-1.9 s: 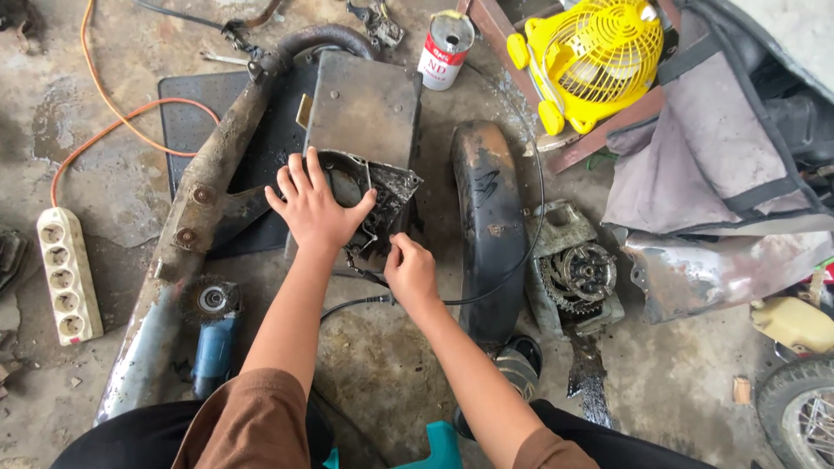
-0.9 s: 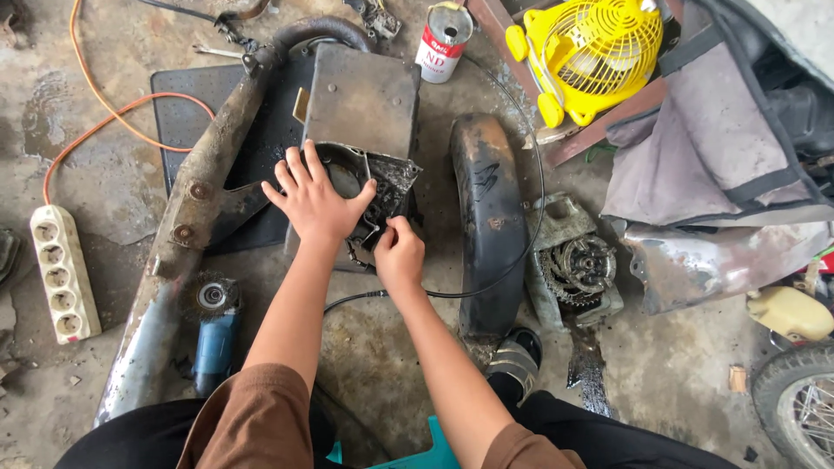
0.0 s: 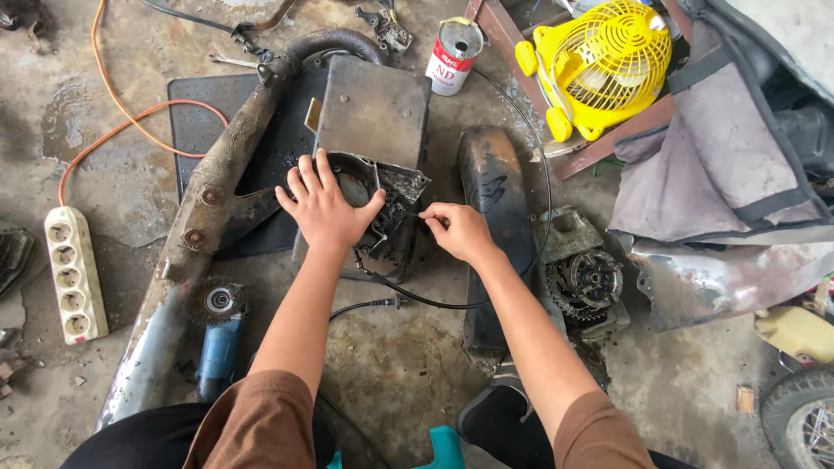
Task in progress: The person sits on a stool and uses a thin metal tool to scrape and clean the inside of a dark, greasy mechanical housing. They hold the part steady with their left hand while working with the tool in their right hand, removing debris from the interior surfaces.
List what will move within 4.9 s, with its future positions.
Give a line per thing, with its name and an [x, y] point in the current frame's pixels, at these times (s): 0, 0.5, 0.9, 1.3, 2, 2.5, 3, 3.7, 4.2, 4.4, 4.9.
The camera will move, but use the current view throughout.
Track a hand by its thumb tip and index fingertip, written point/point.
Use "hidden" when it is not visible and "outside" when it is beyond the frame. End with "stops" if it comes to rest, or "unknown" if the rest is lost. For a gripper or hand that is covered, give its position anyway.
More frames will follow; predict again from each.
thin metal scraping tool: [416, 215] [413, 209] [410, 235] [409, 232] [406, 236] [407, 233] [404, 236] [409, 231] [408, 229] [412, 225] [409, 222]
right hand: [431, 224]/[425, 220] [429, 216]/[424, 215] [415, 246]/[407, 240] [415, 243]/[408, 237] [410, 246]/[404, 240] [409, 244]/[404, 236] [410, 245]/[404, 237] [416, 243]/[410, 235] [414, 240]/[407, 232] [419, 236]/[413, 229] [414, 230]/[407, 227]

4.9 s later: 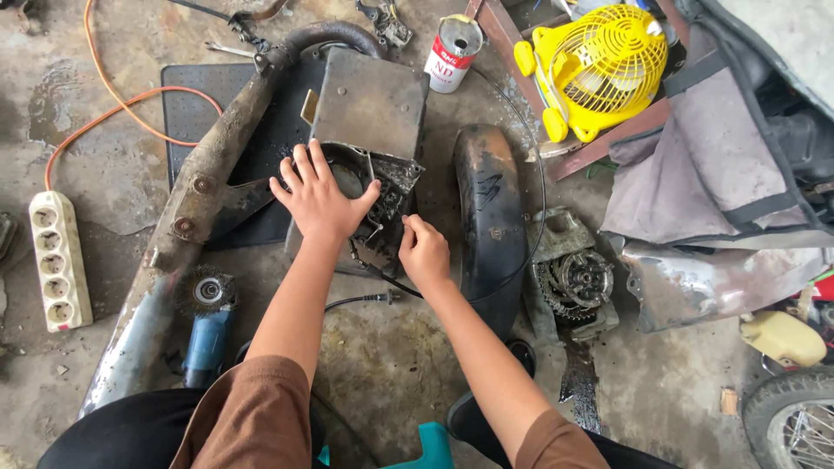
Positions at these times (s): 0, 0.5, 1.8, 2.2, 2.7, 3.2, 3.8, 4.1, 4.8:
thin metal scraping tool: [403, 218] [405, 217] [402, 196] [406, 210] [401, 221] stops
right hand: [408, 227]/[400, 223] [415, 229]/[408, 221] [421, 207]/[417, 210] [419, 202]/[408, 205] [409, 232]/[404, 224] [415, 230]/[407, 224] [409, 226]/[400, 219] [408, 224]/[402, 217] [406, 228]/[400, 225]

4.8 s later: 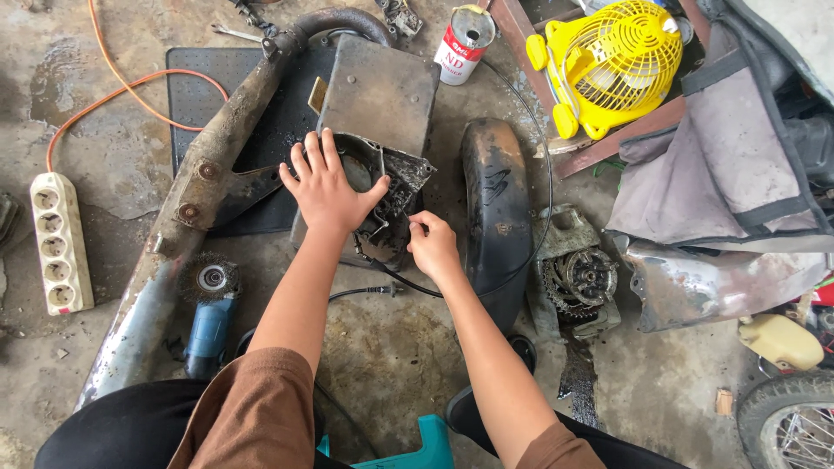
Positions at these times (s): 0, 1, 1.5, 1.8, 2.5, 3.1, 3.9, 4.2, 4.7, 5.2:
right hand: [413, 226]/[407, 222] [422, 198]/[424, 202] [412, 224]/[410, 210] [403, 227]/[402, 221] [429, 228]/[422, 223] [413, 219]/[409, 214] [413, 217]/[413, 219] [410, 231]/[408, 231] [416, 224]/[413, 225] [417, 230]/[416, 232]

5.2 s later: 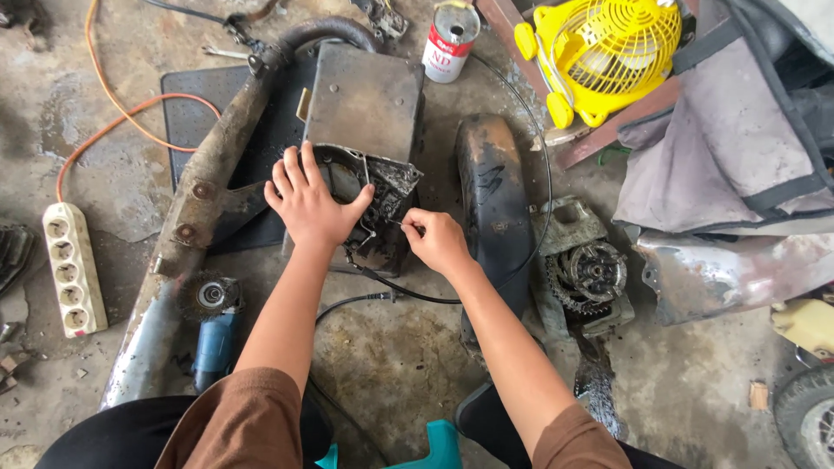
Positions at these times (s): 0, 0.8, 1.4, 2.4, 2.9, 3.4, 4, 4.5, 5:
thin metal scraping tool: [397, 223] [391, 233] [385, 218] [391, 223] [387, 237] [388, 224] [382, 205] [385, 214] [390, 224]
right hand: [408, 231]/[408, 233] [400, 245]/[391, 235] [398, 222]/[398, 229] [406, 232]/[398, 229] [395, 248]/[386, 242] [398, 236]/[390, 228] [389, 206]/[388, 211] [394, 207]/[394, 206] [401, 233]/[393, 227]

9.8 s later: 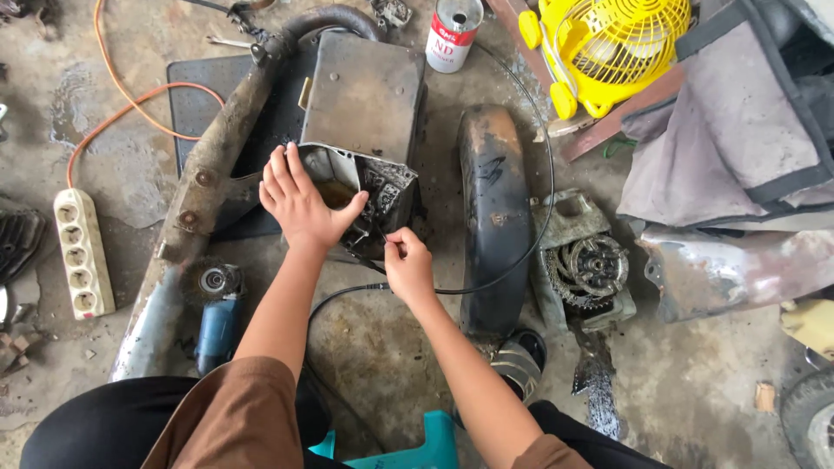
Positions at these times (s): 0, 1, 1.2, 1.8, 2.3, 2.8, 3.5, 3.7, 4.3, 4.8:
left hand: [367, 195]/[292, 145] [366, 202]/[292, 153] [368, 201]/[295, 152] [370, 198]/[298, 150] [371, 194]/[303, 146] [377, 189]/[312, 138] [377, 185]/[312, 135] stops
right hand: [390, 245]/[385, 241] [389, 247]/[385, 242] [390, 247]/[386, 241] [390, 242]/[385, 237] [404, 247]/[397, 241] [406, 239]/[398, 230] [396, 254]/[391, 248] [394, 252]/[390, 245] [393, 246]/[388, 242] [395, 233]/[390, 228]

